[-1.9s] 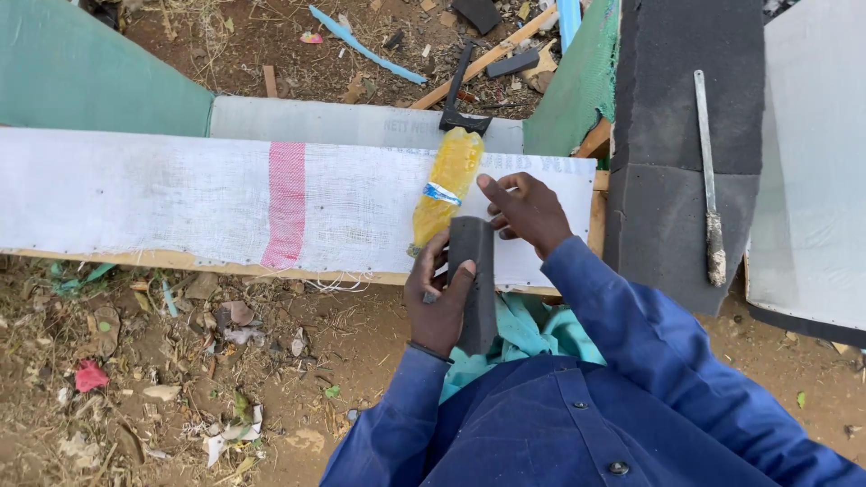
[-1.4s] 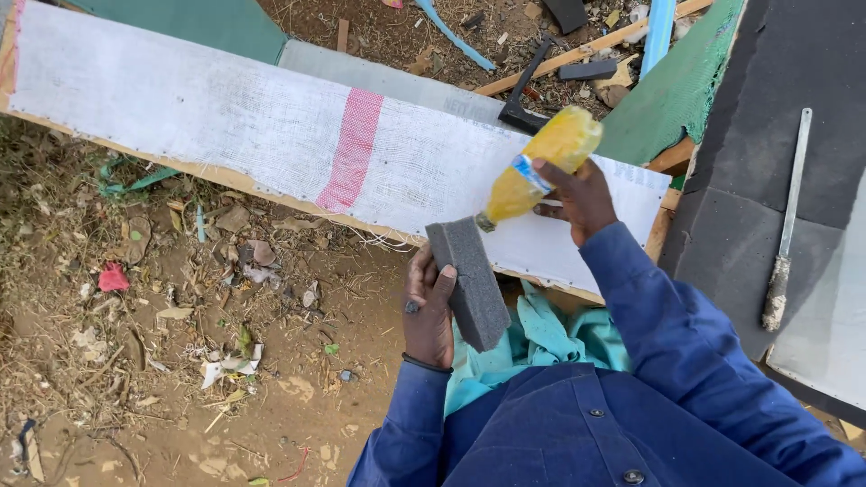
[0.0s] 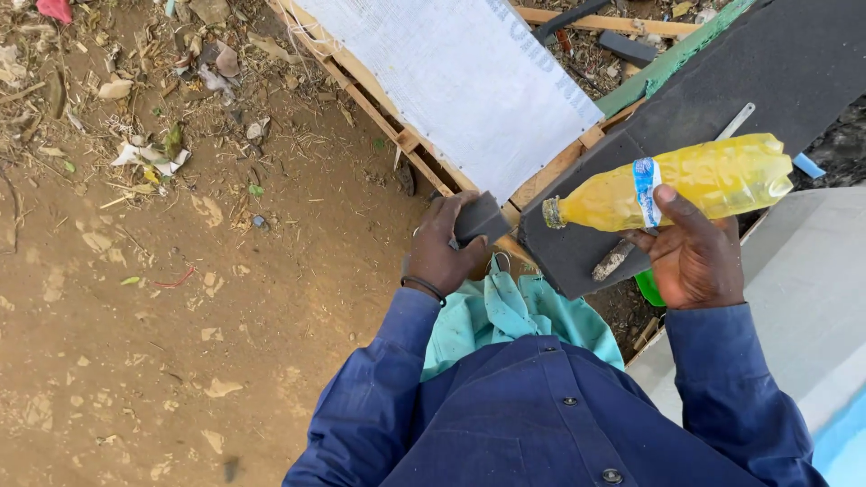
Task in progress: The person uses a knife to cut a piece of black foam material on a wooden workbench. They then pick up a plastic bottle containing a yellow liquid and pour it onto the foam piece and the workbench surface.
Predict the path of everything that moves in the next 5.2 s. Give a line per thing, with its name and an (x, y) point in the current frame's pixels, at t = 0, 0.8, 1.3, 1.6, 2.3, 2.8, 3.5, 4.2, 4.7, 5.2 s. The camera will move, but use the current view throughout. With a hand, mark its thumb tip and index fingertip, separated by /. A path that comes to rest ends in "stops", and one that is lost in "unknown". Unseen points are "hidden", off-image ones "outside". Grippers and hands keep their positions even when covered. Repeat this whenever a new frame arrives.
plastic bottle of yellow liquid: (670, 185) (659, 186) (587, 185) (444, 185) (446, 176) (451, 198) (483, 195) (511, 147) (576, 153) (562, 202)
black foam block: (480, 221) (506, 231) (470, 265) (472, 272) (463, 274) (476, 270) (476, 272) (483, 263) (497, 263) (485, 262)
left hand: (480, 242)/(477, 195) (520, 242)/(494, 210) (468, 246)/(443, 221) (466, 247)/(437, 224) (455, 252)/(432, 230) (469, 245)/(453, 224) (469, 247)/(460, 228) (464, 237)/(467, 217) (472, 237)/(473, 218) (460, 235)/(464, 216)
right hand: (664, 195)/(686, 161) (649, 197)/(689, 151) (557, 220)/(573, 158) (453, 212)/(451, 160) (462, 198)/(458, 140) (465, 216)/(460, 166) (497, 220)/(488, 167) (496, 181)/(512, 142) (538, 177)/(574, 124) (532, 235)/(559, 170)

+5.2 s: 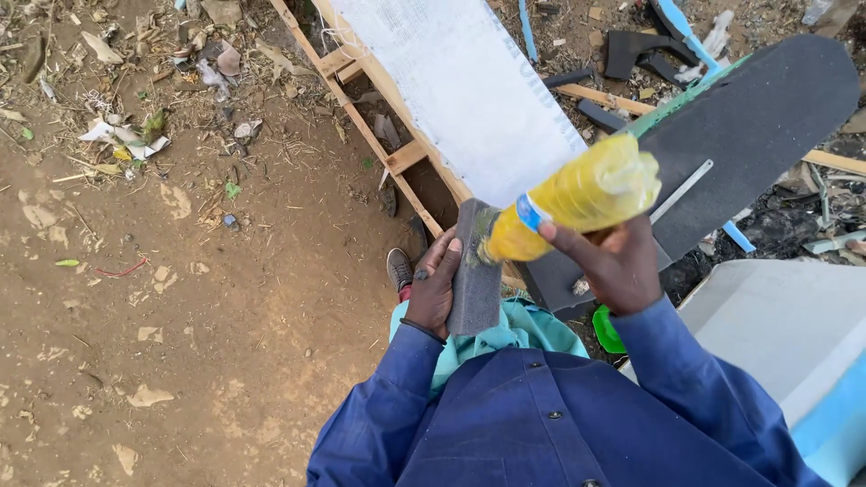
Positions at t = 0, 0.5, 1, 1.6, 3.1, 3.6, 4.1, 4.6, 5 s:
plastic bottle of yellow liquid: (571, 200) (590, 210) (680, 181) (668, 174) (573, 146) (480, 117) stops
black foam block: (476, 268) (485, 264) (479, 267) (488, 253) (491, 245) (508, 232) (490, 248) (494, 264) (495, 261)
left hand: (458, 237)/(461, 222) (465, 235)/(467, 220) (460, 245)/(475, 225) (491, 215)/(477, 212) (494, 232)/(488, 210) (506, 239)/(499, 212) (485, 227)/(485, 202) (489, 243)/(477, 220) (495, 240)/(485, 210)
right hand: (538, 230)/(566, 177) (554, 241)/(580, 189) (646, 202)/(676, 154) (630, 180)/(653, 148) (562, 154)/(577, 123) (485, 124)/(500, 92) (624, 250)/(630, 265) (607, 245)/(629, 255) (621, 252)/(626, 260)

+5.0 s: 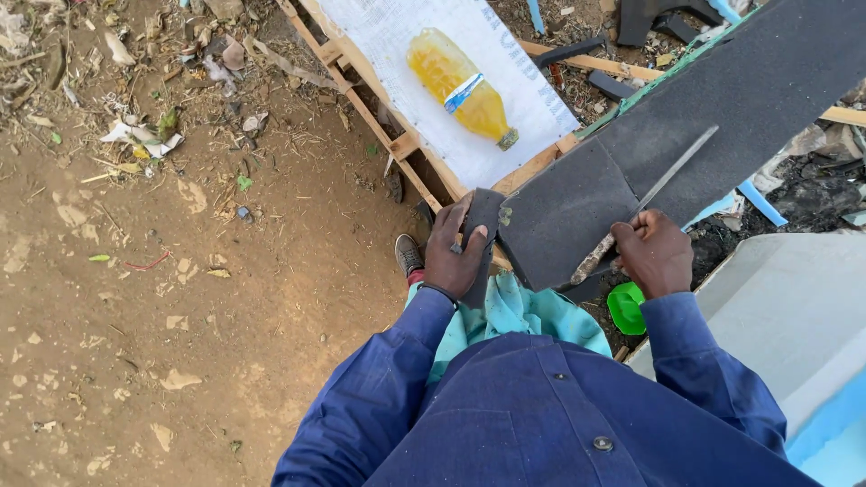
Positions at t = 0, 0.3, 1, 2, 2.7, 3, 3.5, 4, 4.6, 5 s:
long thin knife with wrapped handle: (645, 203) (645, 196) (530, 248) (504, 260) (501, 256) (531, 288) (553, 318) (581, 173) (586, 150) (595, 139)
black foam block: (480, 243) (481, 243) (480, 243) (484, 239) (484, 238) (484, 241) (471, 242) (226, 209) outside outside
left hand: (479, 222)/(469, 192) (480, 223)/(457, 190) (479, 231)/(459, 213) (478, 227)/(466, 224) (472, 227)/(463, 220) (469, 225)/(463, 218) (454, 213)/(453, 208) (385, 172)/(372, 156) (489, 205)/(482, 194) (489, 201)/(486, 189)
right hand: (615, 231)/(622, 239) (620, 229)/(626, 238) (570, 280)/(571, 271) (541, 296)/(546, 279) (509, 261)/(512, 251) (570, 329)/(572, 311) (579, 334)/(565, 317) (603, 257)/(617, 245) (559, 226)/(568, 217) (554, 225)/(569, 212)

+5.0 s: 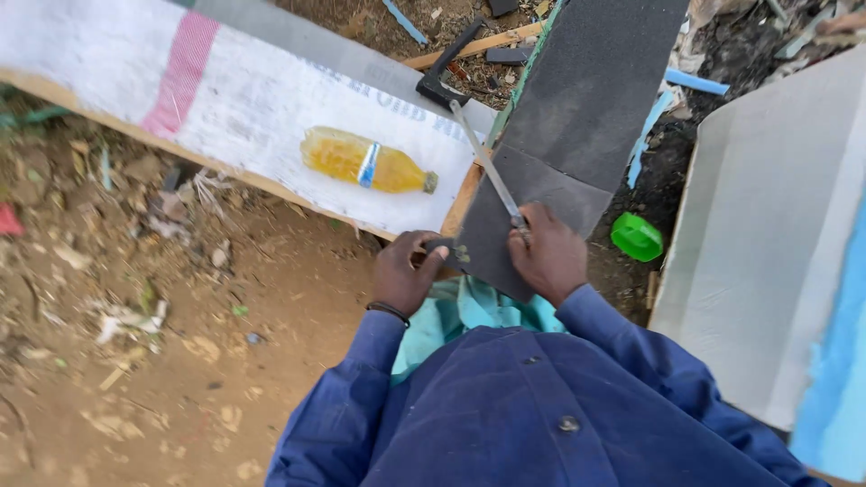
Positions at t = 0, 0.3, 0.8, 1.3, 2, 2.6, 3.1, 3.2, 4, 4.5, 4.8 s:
long thin knife with wrapped handle: (494, 176) (521, 194) (446, 261) (443, 264) (432, 277) (431, 337) (416, 297) (450, 304) (483, 165) stops
small black foam offcut: (438, 249) (426, 247) (433, 238) (432, 240) (430, 236) (430, 235) (384, 213) (354, 210) (260, 205) stops
left hand: (446, 247)/(439, 237) (435, 246)/(434, 237) (442, 234)/(438, 231) (439, 228)/(437, 230) (437, 222)/(435, 224) (427, 219)/(425, 221) (367, 198)/(366, 198) (336, 198)/(334, 197) (444, 264)/(442, 237) (445, 255)/(448, 238) (438, 260)/(427, 234)
right hand: (514, 236)/(520, 218) (521, 251)/(523, 242) (421, 326)/(433, 319) (412, 320)/(420, 322) (411, 303)/(420, 306) (413, 389)/(417, 393) (443, 347)/(446, 347) (459, 331)/(468, 334) (467, 218)/(483, 201) stops

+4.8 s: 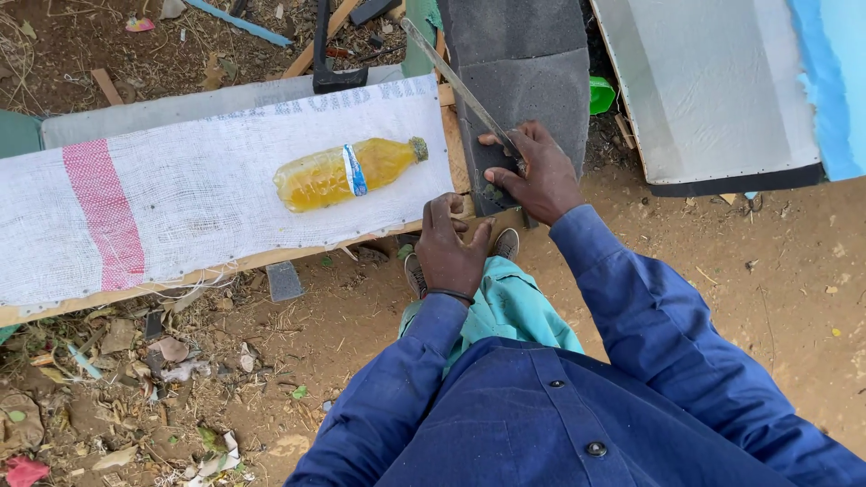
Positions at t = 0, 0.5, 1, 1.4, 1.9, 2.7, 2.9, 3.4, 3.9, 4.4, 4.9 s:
long thin knife with wrapped handle: (474, 103) (472, 105) (615, 113) (603, 65) (567, 52) (554, 47) (606, 42) (508, 153) (431, 315) (318, 324) (367, 243)
left hand: (483, 217)/(460, 201) (497, 211)/(469, 197) (482, 193)/(441, 176) (528, 117)/(466, 78) (531, 105)/(451, 65) (517, 110)/(435, 63) (537, 108)/(447, 67) (483, 228)/(440, 210) (417, 327)/(427, 306) (287, 331)/(293, 317) (416, 280)/(440, 285)
right hand: (484, 162)/(495, 136) (485, 162)/(495, 140) (568, 179)/(592, 160) (579, 108)/(595, 111) (541, 108)/(570, 99) (547, 107)/(571, 102) (599, 87)/(603, 108) (552, 189)/(562, 207) (481, 309)/(502, 313) (441, 311)/(436, 308) (443, 338)/(449, 339)

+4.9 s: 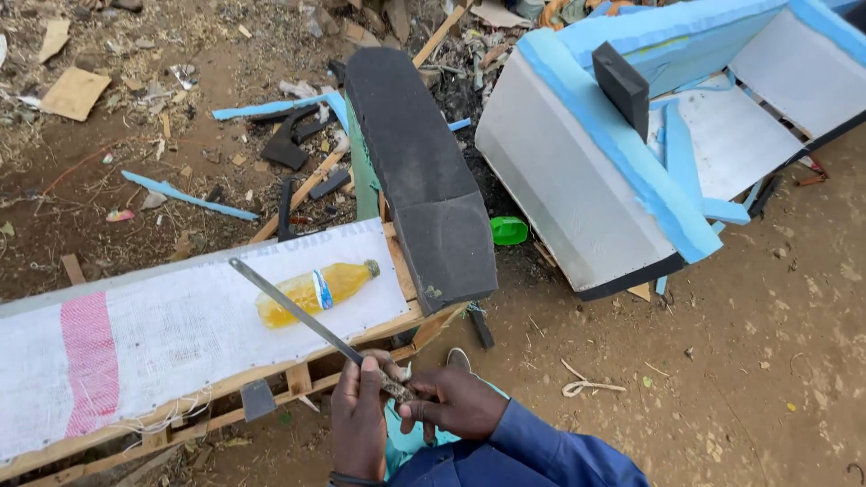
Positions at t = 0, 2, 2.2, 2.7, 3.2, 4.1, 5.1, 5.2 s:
plastic bottle of yellow liquid: (317, 292) (307, 287) (304, 290) (263, 301) outside outside outside outside
long thin knife with wrapped handle: (325, 333) (347, 302) (332, 301) outside outside outside outside outside
left hand: (368, 359)/(390, 363) (385, 343)/(390, 349) (370, 355)/(378, 357) outside outside outside outside outside
right hand: (397, 411)/(404, 416) (337, 315)/(329, 265) (334, 308)/(318, 262) (270, 328)/(270, 309) outside outside outside outside

